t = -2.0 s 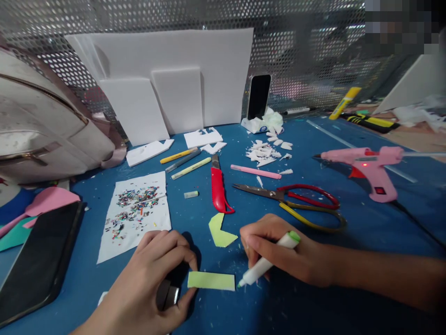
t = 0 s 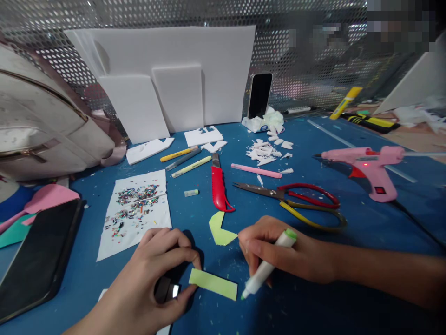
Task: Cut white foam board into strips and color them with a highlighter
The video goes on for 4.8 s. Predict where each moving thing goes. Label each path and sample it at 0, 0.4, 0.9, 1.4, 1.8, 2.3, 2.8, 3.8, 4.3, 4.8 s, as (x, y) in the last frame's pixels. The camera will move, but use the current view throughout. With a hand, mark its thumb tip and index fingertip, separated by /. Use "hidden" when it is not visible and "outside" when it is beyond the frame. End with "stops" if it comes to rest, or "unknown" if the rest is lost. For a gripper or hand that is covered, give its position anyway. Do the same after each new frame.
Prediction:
white highlighter with green end: (269, 264) (266, 261) (267, 259) (267, 260) (266, 260) (266, 266) (269, 261) (269, 261) (255, 260) (256, 262)
right hand: (241, 253)/(257, 277) (239, 246)/(255, 275) (241, 239)/(256, 274) (241, 242)/(257, 275) (240, 246)/(255, 279) (242, 254)/(255, 283) (241, 243)/(256, 276) (241, 239)/(259, 275) (239, 266)/(249, 278) (241, 271)/(242, 280)

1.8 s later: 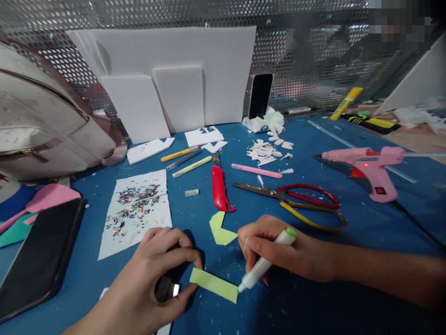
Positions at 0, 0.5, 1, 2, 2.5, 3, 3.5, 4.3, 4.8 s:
white highlighter with green end: (267, 260) (267, 265) (270, 260) (269, 260) (256, 260) (257, 262) (253, 263) (249, 263) (246, 262)
right hand: (240, 246)/(256, 278) (242, 253)/(256, 282) (242, 243)/(256, 276) (242, 239)/(260, 275) (240, 266)/(250, 277) (242, 270)/(243, 279) (243, 281)/(238, 279) (246, 300)/(232, 275) (242, 292)/(228, 270)

